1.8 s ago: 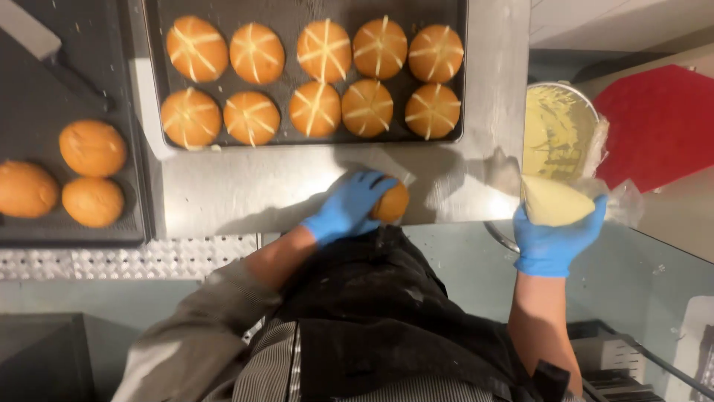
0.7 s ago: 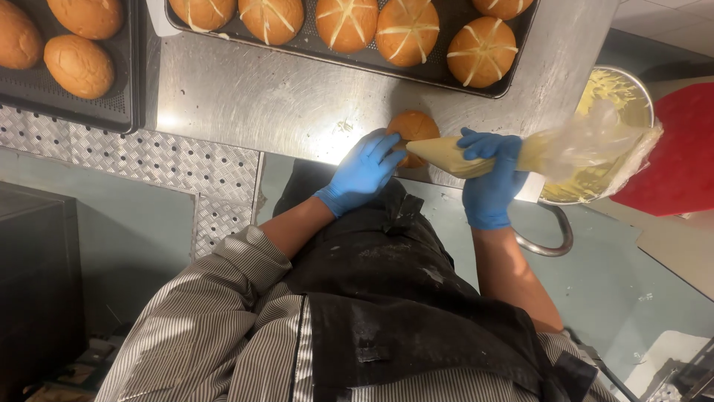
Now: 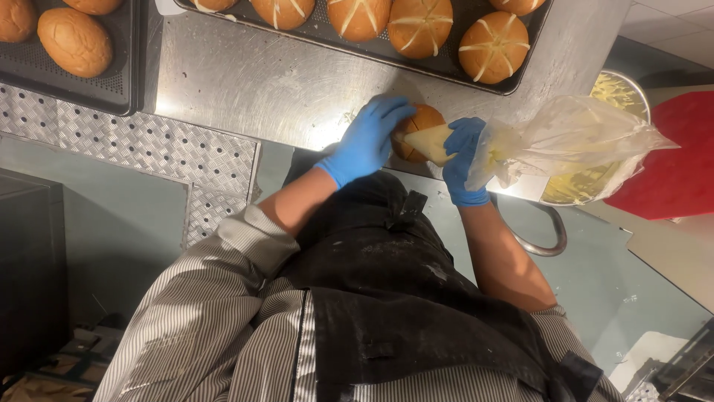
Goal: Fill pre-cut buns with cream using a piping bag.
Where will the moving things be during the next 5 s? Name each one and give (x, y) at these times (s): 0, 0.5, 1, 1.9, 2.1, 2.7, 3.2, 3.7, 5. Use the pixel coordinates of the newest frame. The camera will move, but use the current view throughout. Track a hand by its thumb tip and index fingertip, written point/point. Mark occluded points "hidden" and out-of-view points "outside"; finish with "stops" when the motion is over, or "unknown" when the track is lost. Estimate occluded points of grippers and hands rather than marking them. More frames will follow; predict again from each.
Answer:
piping bag of cream: (533, 140) (535, 146) (536, 142) (542, 143) (545, 149) (544, 141) (537, 143) (541, 146) (643, 167)
round pre-cut bun: (418, 132) (423, 131) (422, 132) (425, 135) (423, 139) (427, 138) (427, 139) (426, 141) (440, 128)
left hand: (383, 134)/(407, 110) (383, 155)/(402, 140) (382, 139)/(410, 120) (388, 136)/(419, 119) (387, 153)/(412, 136) (392, 140)/(420, 119) (381, 160)/(399, 137) (394, 136)/(423, 125) (422, 164)/(422, 136)
right hand: (476, 135)/(459, 144) (485, 133)/(464, 141) (481, 129)/(463, 139) (485, 129)/(473, 135) (478, 133)/(471, 135) (487, 128)/(475, 137) (466, 132)/(463, 136) (464, 141)/(467, 140) outside/(673, 147)

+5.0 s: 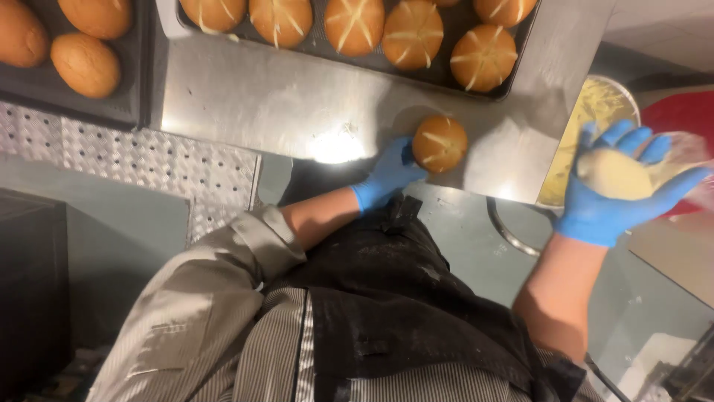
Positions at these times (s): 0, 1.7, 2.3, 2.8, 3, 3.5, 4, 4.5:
piping bag of cream: (630, 173) hidden (616, 181) (607, 153) (584, 145) (551, 108) (527, 98) (535, 98)
round pre-cut bun: (440, 143) outside outside hidden hidden hidden hidden hidden
round pre-cut bun: hidden outside (390, 60) (420, 130) (421, 131) (432, 129) (428, 129) (426, 130)
left hand: (424, 176)/(422, 151) outside (373, 97)/(401, 20) (404, 174)/(412, 130) (405, 179)/(412, 140) (411, 182)/(423, 142) (401, 171)/(402, 138) (396, 145)/(421, 119)

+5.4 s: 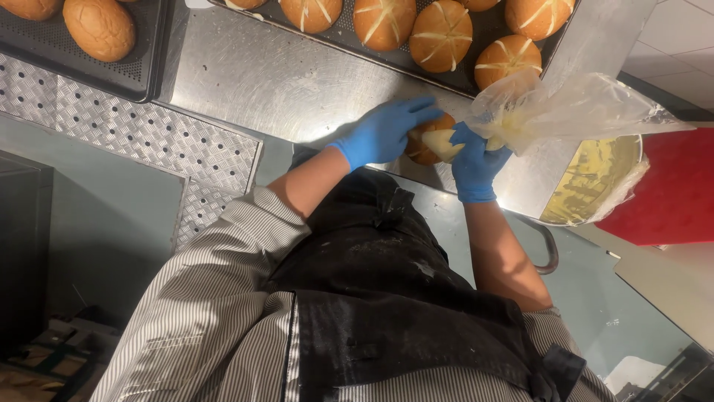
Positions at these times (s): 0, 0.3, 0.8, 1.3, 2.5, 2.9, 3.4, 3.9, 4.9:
piping bag of cream: (535, 117) (540, 126) (541, 121) (533, 138) (527, 135) (534, 134) (524, 167) (531, 163) (577, 227)
round pre-cut bun: (431, 137) (430, 138) (434, 139) (433, 141) (440, 145) (444, 143) (440, 149) (435, 147) (439, 152)
left hand: (401, 134)/(436, 110) (394, 144)/(423, 129) (403, 131)/(422, 109) (396, 143)/(423, 130) (393, 158)/(410, 139) (411, 137)/(444, 125) (399, 159)/(434, 137) (395, 156)/(400, 126) (414, 152)/(418, 138)
right hand: (478, 132)/(470, 130) (479, 138)/(470, 136) (481, 127)/(476, 131) (471, 142)/(459, 144) (469, 142)/(456, 146) (478, 143)/(467, 144) (464, 158)/(470, 148) (440, 149)/(451, 140) (617, 230)/(593, 213)

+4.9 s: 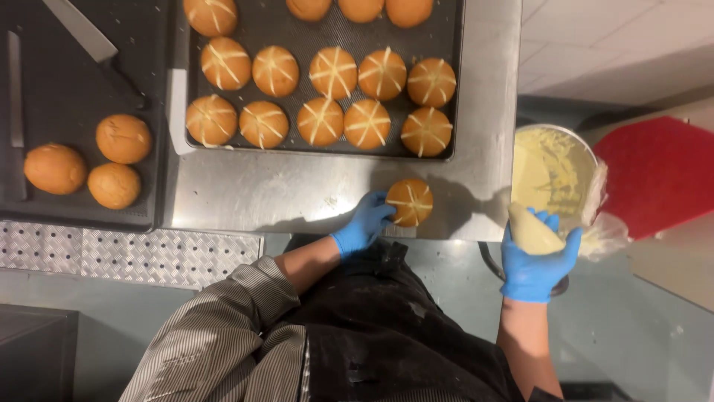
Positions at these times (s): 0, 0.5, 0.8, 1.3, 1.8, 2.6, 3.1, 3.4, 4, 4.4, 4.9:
piping bag of cream: (549, 234) (568, 240) (549, 230) (536, 215) (534, 221) (563, 245) (552, 247) (542, 243) (549, 191) (540, 179) (522, 147)
round pre-cut bun: (409, 202) (277, 13) (283, 2) outside outside outside outside outside outside hidden hidden
round pre-cut bun: (309, 7) (309, 7) (309, 7) (309, 7) (309, 7) outside (404, 192) (382, 198) (409, 181) (433, 171) (432, 165)
left hand: (393, 207)/(395, 194) (264, 19)/(270, 4) outside outside outside outside (408, 205)/(428, 174) (390, 217)/(399, 186) (407, 203)/(416, 183) (422, 197)/(434, 172) (416, 192)/(420, 163)
right hand: (583, 228)/(556, 219) (605, 240)/(573, 230) (589, 231)/(560, 223) (575, 217)/(545, 211) (573, 226)/(546, 216) (604, 254)/(571, 229) (585, 253)/(564, 234) (571, 241)/(558, 232) (577, 193)/(552, 174) (547, 170)/(537, 166) (486, 145)/(470, 157)

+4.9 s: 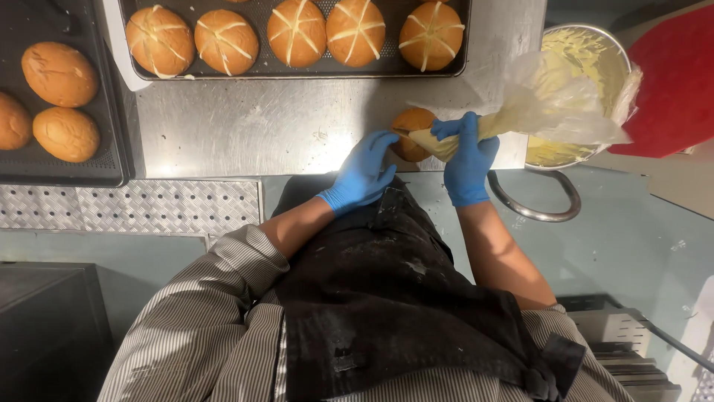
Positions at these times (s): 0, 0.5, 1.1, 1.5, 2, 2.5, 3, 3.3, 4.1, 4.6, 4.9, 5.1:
piping bag of cream: (513, 117) (503, 113) (508, 132) (512, 125) (507, 129) (508, 117) (503, 135) (499, 133) (554, 137) (495, 102) (483, 92) (483, 91)
round pre-cut bun: (414, 134) (416, 140) (415, 146) (417, 148) (414, 147) (417, 147) (408, 148) (411, 150) (393, 139) stops
left hand: (394, 169)/(397, 136) (388, 161)/(397, 136) (382, 161)/(404, 145) (386, 152)/(404, 128) (376, 163)/(401, 146) (385, 141)/(409, 115) (371, 159)/(394, 144) (370, 165)/(390, 144) (358, 162)/(373, 141) (362, 165)/(373, 132) (361, 169)/(372, 137) (355, 170)/(370, 143)
right hand: (471, 115)/(451, 130) (458, 115)/(448, 124) (459, 131)/(448, 139) (459, 134)/(451, 135) (457, 134)/(447, 138) (469, 109)/(454, 125) (455, 134)/(446, 136) (447, 137)/(440, 135) (577, 133)/(563, 118) (450, 119)/(440, 127) (425, 111)/(418, 129) (418, 112)/(412, 119)

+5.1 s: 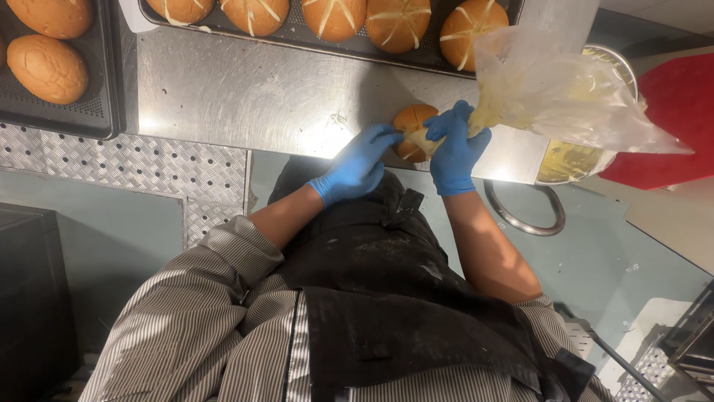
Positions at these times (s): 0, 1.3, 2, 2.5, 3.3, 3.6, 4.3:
piping bag of cream: (527, 103) (525, 118) (545, 120) (611, 202) (584, 262) (562, 272) (528, 334)
round pre-cut bun: (416, 133) (416, 137) (417, 134) (431, 135) outside outside outside
left hand: (375, 161)/(397, 135) (384, 145)/(395, 120) (398, 161)/(404, 142) (417, 147)/(414, 129) outside outside outside
right hand: (455, 113)/(447, 119) (450, 122)/(455, 113) (481, 126)/(466, 146) (636, 191)/(597, 204) (613, 265)/(578, 269) (581, 280)/(550, 281) (541, 332)/(513, 333)

